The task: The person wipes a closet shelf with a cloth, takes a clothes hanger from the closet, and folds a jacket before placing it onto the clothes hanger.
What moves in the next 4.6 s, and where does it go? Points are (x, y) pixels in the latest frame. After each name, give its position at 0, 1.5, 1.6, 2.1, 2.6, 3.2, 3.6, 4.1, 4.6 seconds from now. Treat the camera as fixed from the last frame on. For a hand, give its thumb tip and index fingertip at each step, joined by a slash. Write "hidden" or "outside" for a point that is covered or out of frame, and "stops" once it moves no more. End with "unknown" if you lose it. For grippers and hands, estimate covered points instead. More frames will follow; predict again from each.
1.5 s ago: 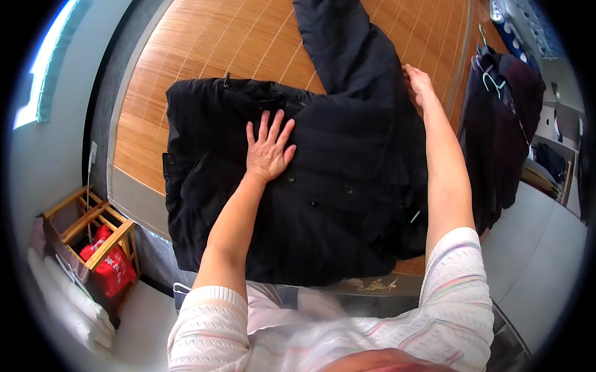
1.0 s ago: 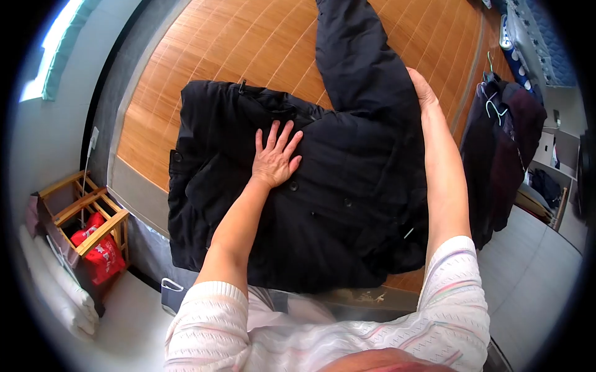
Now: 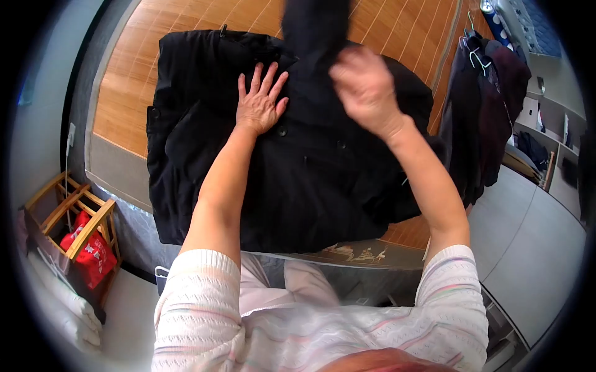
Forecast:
black jacket with fur collar: (293, 149) (267, 151) (264, 149) (244, 152) (241, 153) (246, 150) (248, 151) (224, 197) (245, 211)
left hand: (284, 102)/(282, 77) (176, 39)/(160, 33) (175, 33)/(158, 32) (169, 37)/(169, 32) (166, 40)/(167, 34) (168, 42)/(170, 34) (169, 43)/(172, 36) (133, 145)/(134, 135) (221, 216)/(225, 209)
right hand: (341, 78)/(334, 66) (271, 52)/(272, 46) (262, 37)/(262, 33) (207, 32)/(217, 36) (212, 31)/(215, 34) (217, 35)/(219, 36) (218, 32)/(220, 34) (214, 138)/(220, 121) (230, 114)/(229, 103)

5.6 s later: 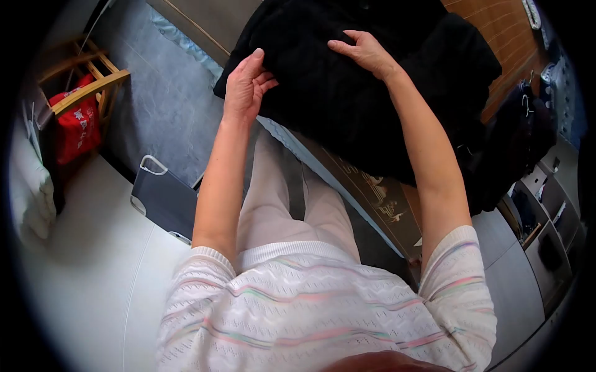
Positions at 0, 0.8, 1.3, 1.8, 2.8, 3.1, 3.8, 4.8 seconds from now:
black jacket with fur collar: (363, 84) (389, 75) (414, 81) (416, 72) (403, 69) (413, 78) (422, 95) (511, 176)
left hand: (261, 53)/(267, 51) (296, 20)/outside (419, 88)/(404, 60) outside outside outside (393, 3)/outside outside
right hand: (328, 44)/(330, 42) (361, 117)/(368, 92) (469, 106)/(463, 102) (501, 85)/(475, 76) (466, 75)/(467, 73) (479, 81)/(482, 86) (467, 150)/(465, 150) unknown

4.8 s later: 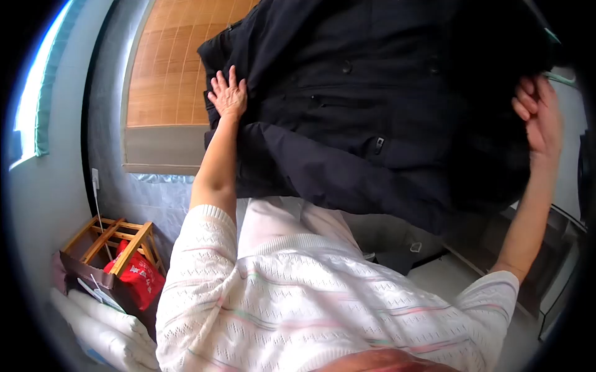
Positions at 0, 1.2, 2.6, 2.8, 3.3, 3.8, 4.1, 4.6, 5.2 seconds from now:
black jacket with fur collar: (372, 102) (487, 245) (509, 254) (511, 245) (514, 238) (519, 230) (523, 221) (528, 211) (534, 189)
mint green clothes hanger: (557, 76) (574, 185) (533, 263) (528, 254) (528, 232) (531, 220) (533, 213) (538, 199) (543, 172)
left hand: (243, 82)/(231, 67) (408, 200)/(416, 190) (477, 227)/(480, 224) (509, 224)/(510, 223) (528, 227)/(534, 218) (532, 211)/(539, 207) (533, 205)/(538, 198) (539, 190)/(539, 190) (542, 163)/(543, 160)
right hand: (534, 72)/(532, 81) (565, 270)/(561, 271) (539, 256)/(536, 259) (535, 250)/(531, 252) (535, 234)/(531, 236) (538, 223)/(535, 225) (539, 215)/(537, 215) (544, 204)/(542, 205) (549, 178)/(547, 178)

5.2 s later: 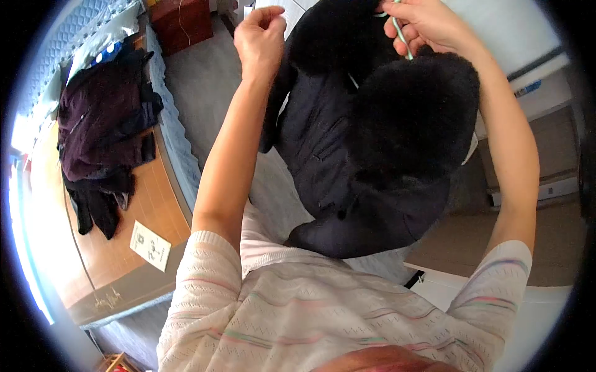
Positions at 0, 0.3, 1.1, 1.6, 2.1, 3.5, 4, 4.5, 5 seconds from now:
black jacket with fur collar: (372, 135) (292, 26) outside outside outside outside outside stops
mint green clothes hanger: (399, 30) outside hidden hidden outside outside stops
left hand: (292, 21)/(293, 15) outside outside outside outside outside outside stops
right hand: (386, 8)/(384, 20) outside outside outside outside outside outside outside outside

